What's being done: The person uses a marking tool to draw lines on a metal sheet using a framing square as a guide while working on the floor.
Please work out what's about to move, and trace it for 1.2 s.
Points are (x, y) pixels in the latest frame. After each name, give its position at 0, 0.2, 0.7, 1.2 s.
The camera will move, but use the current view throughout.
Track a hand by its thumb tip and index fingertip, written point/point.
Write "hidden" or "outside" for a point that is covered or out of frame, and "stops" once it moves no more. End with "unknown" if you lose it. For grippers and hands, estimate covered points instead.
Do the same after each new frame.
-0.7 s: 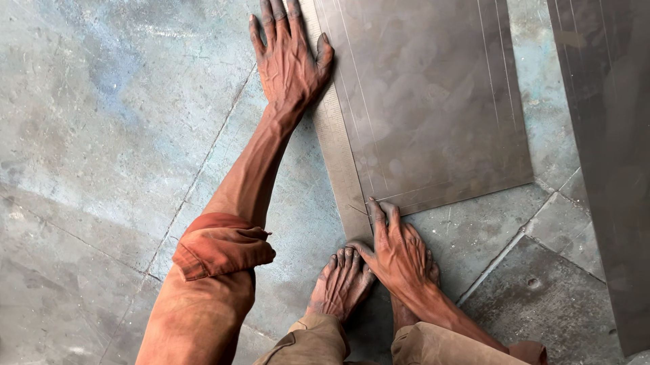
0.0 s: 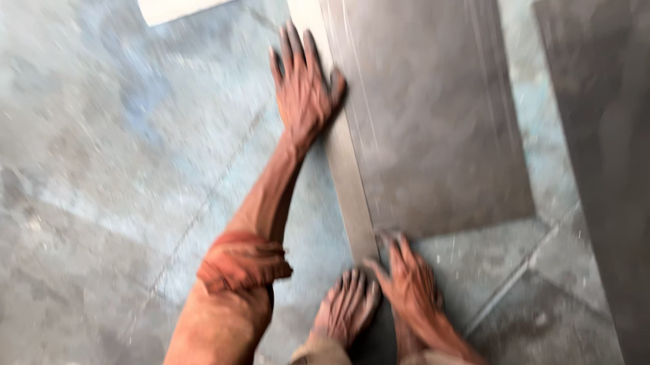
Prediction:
right hand: (369, 262)/(382, 230) (384, 273)/(382, 233) (385, 282)/(379, 238) (386, 276)/(379, 235)

